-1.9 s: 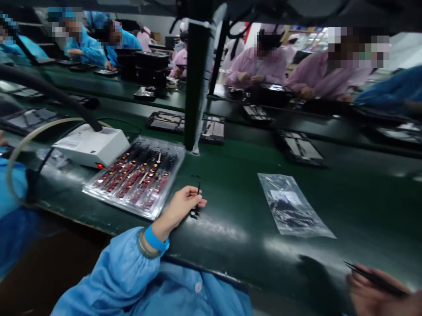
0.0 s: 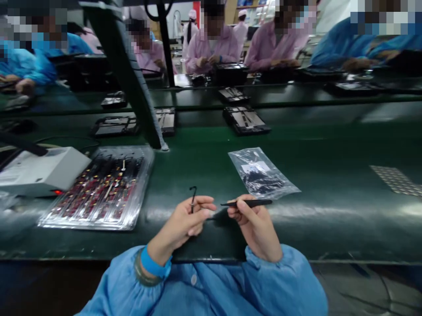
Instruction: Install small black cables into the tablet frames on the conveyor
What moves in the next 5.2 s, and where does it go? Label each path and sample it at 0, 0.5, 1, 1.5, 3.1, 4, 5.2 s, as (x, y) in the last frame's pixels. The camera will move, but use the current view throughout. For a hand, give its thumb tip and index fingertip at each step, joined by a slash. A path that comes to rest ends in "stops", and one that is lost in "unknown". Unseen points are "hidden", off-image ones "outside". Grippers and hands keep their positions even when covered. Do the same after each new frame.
black tablet frame: (246, 119) (246, 119) (246, 119) (246, 119) (226, 223) (206, 217) (211, 218)
black tweezers: (248, 203) (211, 203) (207, 207) (233, 203) (300, 191) (233, 179) (239, 177)
small black flex cable: (193, 200) (177, 207) (175, 208) (188, 196) (159, 195) (169, 196) (222, 176)
left hand: (211, 211)/(211, 203) (200, 217)/(201, 209) (200, 216)/(197, 213) (207, 200)/(207, 197) (173, 194)/(166, 211) (185, 200)/(186, 203) (199, 202)/(200, 203)
right hand: (237, 201)/(237, 201) (209, 200)/(210, 201) (206, 203)/(205, 204) (238, 198)/(237, 198) (304, 185)/(310, 188) (222, 180)/(223, 183) (229, 177)/(227, 178)

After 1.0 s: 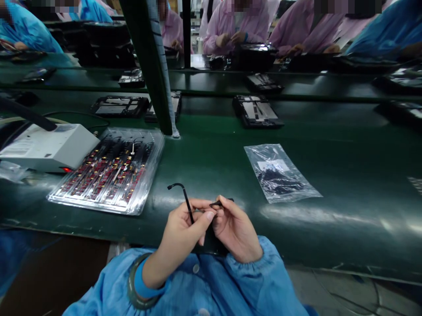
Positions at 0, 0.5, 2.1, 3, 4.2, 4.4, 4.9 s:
black tablet frame: (257, 111) (257, 111) (246, 226) (225, 215) (229, 216) (228, 214) (228, 213)
black tweezers: (222, 203) (251, 202) (329, 197) (252, 176) (260, 174) (248, 185) (221, 210)
small black flex cable: (187, 200) (202, 189) (170, 185) (180, 187) (239, 171) (221, 185) (222, 188)
left hand: (215, 213)/(210, 208) (224, 197)/(222, 192) (185, 185)/(176, 201) (199, 193)/(198, 196) (211, 195)/(212, 196) stops
right hand: (221, 199)/(219, 199) (259, 198)/(256, 197) (337, 191)/(342, 195) (240, 175)/(240, 178) (248, 173)/(245, 174) (234, 187)/(226, 186) (231, 197)/(225, 192)

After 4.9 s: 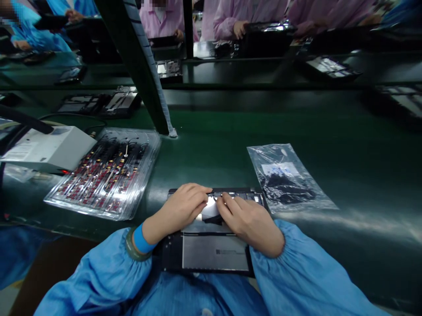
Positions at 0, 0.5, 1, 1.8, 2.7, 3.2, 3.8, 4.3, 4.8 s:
black tablet frame: (214, 231) (215, 231) (214, 229) (214, 231) (214, 221) (165, 193) (169, 194) (214, 226) hidden
black tweezers: (214, 219) (217, 213) (228, 226) (229, 225) (300, 241) (290, 255) (284, 261) (311, 235) hidden
small black flex cable: (216, 196) (217, 197) (221, 203) (224, 202) (217, 189) hidden hidden (212, 187) hidden
black foam pad: hidden hidden hidden hidden (230, 266) (219, 239) (221, 248) (239, 268) hidden
left hand: (205, 205)/(207, 205) (203, 203)/(212, 201) (202, 206)/(215, 201) (202, 206)/(215, 202) (201, 184)/(196, 185) (213, 204)/(200, 225) (205, 203)/(199, 217) (188, 190)/(191, 174) (178, 182)/(181, 174)
right hand: (226, 206)/(220, 200) (231, 210)/(222, 206) (243, 215)/(230, 206) (239, 212)/(230, 204) (277, 230)/(269, 227) (271, 256)/(251, 223) (271, 264)/(244, 232) (276, 218)/(269, 214) unknown

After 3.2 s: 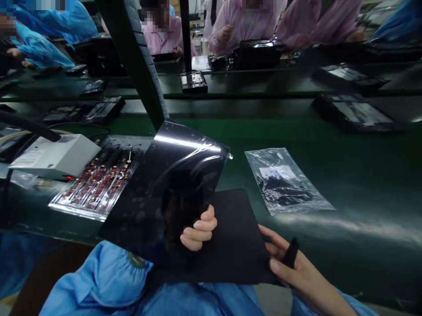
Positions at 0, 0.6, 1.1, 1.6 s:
black tablet frame: (168, 195) (172, 196) (215, 227) hidden
black tweezers: (290, 255) (284, 260) (309, 233) hidden
black foam pad: (221, 241) (223, 250) (241, 270) hidden
left hand: (214, 205)/(201, 225) (206, 204)/(201, 217) (189, 192)/(193, 177) (179, 187)/(182, 179)
right hand: (271, 256)/(251, 225) (272, 263)/(245, 234) (274, 218)/(268, 215) unknown

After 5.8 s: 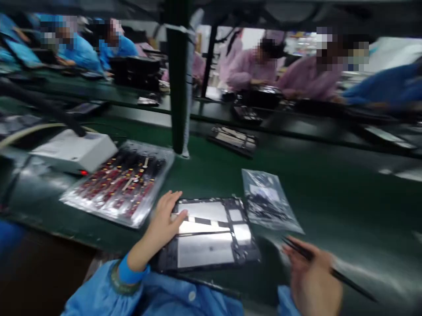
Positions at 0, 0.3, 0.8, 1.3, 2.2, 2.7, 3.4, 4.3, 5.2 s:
black tablet frame: (208, 233) (207, 236) (206, 240) (205, 243) (204, 251) stops
black tweezers: hidden (319, 259) (312, 245) (319, 250) (229, 219) (233, 215) (225, 217) (226, 216) (241, 203)
left hand: (183, 210)/(182, 194) (188, 214)/(185, 198) (188, 217)/(186, 201) (189, 221)/(188, 203) (223, 242)/(215, 239) (217, 239)/(212, 232) (213, 230)/(220, 227) (210, 230)/(211, 212) (145, 184)/(140, 178)

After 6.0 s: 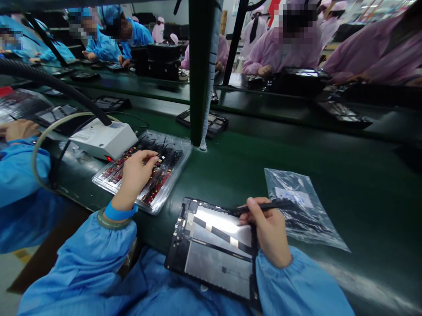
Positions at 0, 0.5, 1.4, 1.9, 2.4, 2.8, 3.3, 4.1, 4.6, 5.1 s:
black tweezers: (264, 206) (230, 241) (207, 254) (194, 251) (177, 246) (240, 237) (232, 238) (201, 256) (314, 260) (264, 232)
small black flex cable: (160, 158) (188, 184) (220, 216) (197, 194) (191, 190) (210, 212) (210, 225) (198, 221) (264, 250) hidden
left hand: (157, 158)/(157, 156) (194, 195)/(195, 201) (203, 226)/(213, 227) (196, 210)/(202, 210) (191, 210)/(198, 210) (206, 225)/(211, 221) (204, 224)/(207, 217) (195, 216)/(197, 218) (158, 178)/(159, 179) (187, 198)/(195, 192)
right hand: (250, 199)/(249, 206) (224, 224)/(215, 217) (214, 237)/(206, 223) unknown

